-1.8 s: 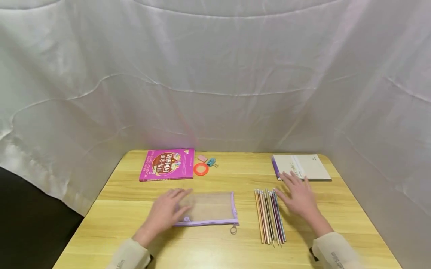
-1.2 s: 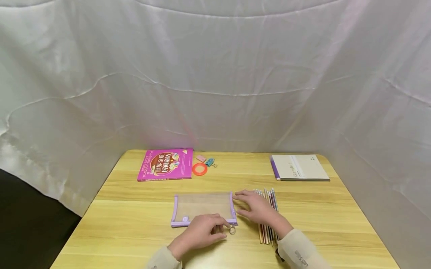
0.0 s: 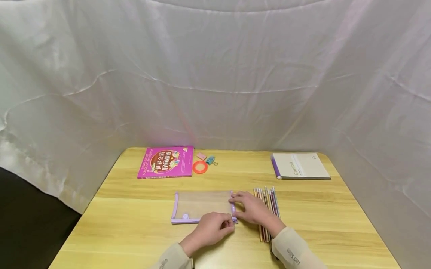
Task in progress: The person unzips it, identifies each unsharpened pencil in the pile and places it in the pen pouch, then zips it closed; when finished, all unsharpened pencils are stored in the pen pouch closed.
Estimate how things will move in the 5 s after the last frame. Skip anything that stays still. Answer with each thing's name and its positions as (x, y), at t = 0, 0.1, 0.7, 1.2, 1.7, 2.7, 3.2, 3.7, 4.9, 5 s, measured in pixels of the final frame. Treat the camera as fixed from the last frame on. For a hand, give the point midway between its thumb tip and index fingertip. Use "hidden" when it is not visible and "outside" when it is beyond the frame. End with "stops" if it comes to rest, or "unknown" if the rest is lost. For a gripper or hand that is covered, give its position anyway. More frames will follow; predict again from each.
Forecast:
clear pen pouch with purple trim: (204, 207) (204, 207) (204, 207) (205, 206) (211, 205) stops
left hand: (234, 229) (235, 228) (232, 228) (213, 229) (180, 228) (176, 226) (176, 226) (185, 220) (208, 215) (208, 214)
right hand: (232, 208) (232, 207) (233, 207) (233, 207) (239, 207) (241, 207) (240, 207) (240, 207) (241, 204) (246, 199)

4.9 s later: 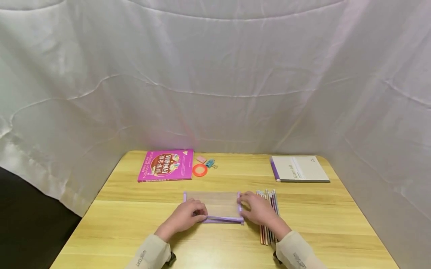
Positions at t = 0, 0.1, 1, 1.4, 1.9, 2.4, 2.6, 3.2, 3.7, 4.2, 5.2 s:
gray-green pencil: hidden hidden (279, 217) (279, 217) (279, 217) (280, 215) (280, 215) (283, 217) (283, 215) (279, 205) (233, 189)
left hand: (207, 217) (207, 217) (211, 212) (214, 211) (217, 208) stops
right hand: (241, 206) (245, 201) (282, 202) (280, 204) (278, 204) (278, 203) (278, 202) (279, 201) (282, 202) (280, 190) (240, 173)

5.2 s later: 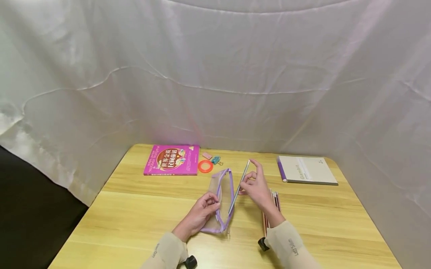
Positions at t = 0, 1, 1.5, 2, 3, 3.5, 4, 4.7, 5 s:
clear pen pouch with purple trim: (221, 203) (221, 203) (221, 201) (222, 200) (222, 193) (224, 196) (227, 200) stops
gray-green pencil: (239, 188) (225, 197) (225, 196) (224, 198) hidden hidden hidden hidden hidden
left hand: (220, 203) (220, 202) (225, 199) (225, 195) (219, 189) (221, 192) (225, 198) (225, 201) (226, 201)
right hand: (246, 171) (229, 184) (229, 184) (231, 183) (281, 189) (282, 201) (282, 202) stops

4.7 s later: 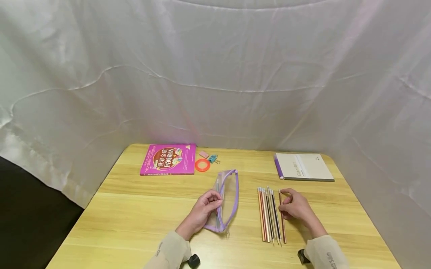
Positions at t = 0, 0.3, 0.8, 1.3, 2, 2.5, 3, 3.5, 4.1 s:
dark red striped pencil: (282, 217) (282, 216) (279, 207) (259, 198) (235, 196) (227, 197) (225, 197) hidden hidden
right hand: (282, 200) (283, 200) (281, 188) (265, 180) (243, 179) (234, 184) (230, 186) (239, 183) (276, 199)

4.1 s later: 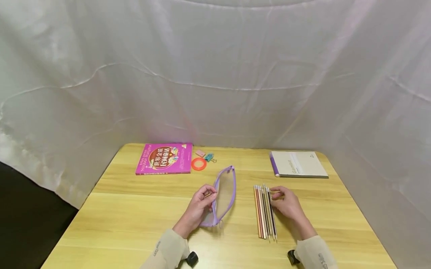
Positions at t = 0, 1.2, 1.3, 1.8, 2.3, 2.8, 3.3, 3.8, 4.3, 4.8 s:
yellow pencil: (262, 212) (262, 212) (262, 212) (262, 212) (262, 212) (262, 212) (262, 212) (262, 212) (263, 211) (257, 201)
right hand: (272, 197) (272, 196) (271, 195) (271, 195) (270, 194) (260, 198) (266, 201) (260, 199) (260, 196) (259, 185)

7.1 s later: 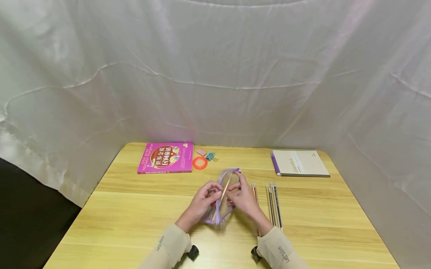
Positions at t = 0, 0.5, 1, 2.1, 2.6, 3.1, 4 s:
red striped pencil: (259, 209) (259, 209) (259, 209) (260, 210) (261, 204) (251, 190) (230, 192)
right hand: (232, 182) (236, 181) (256, 187) (258, 195) (260, 188) (257, 177) (233, 185)

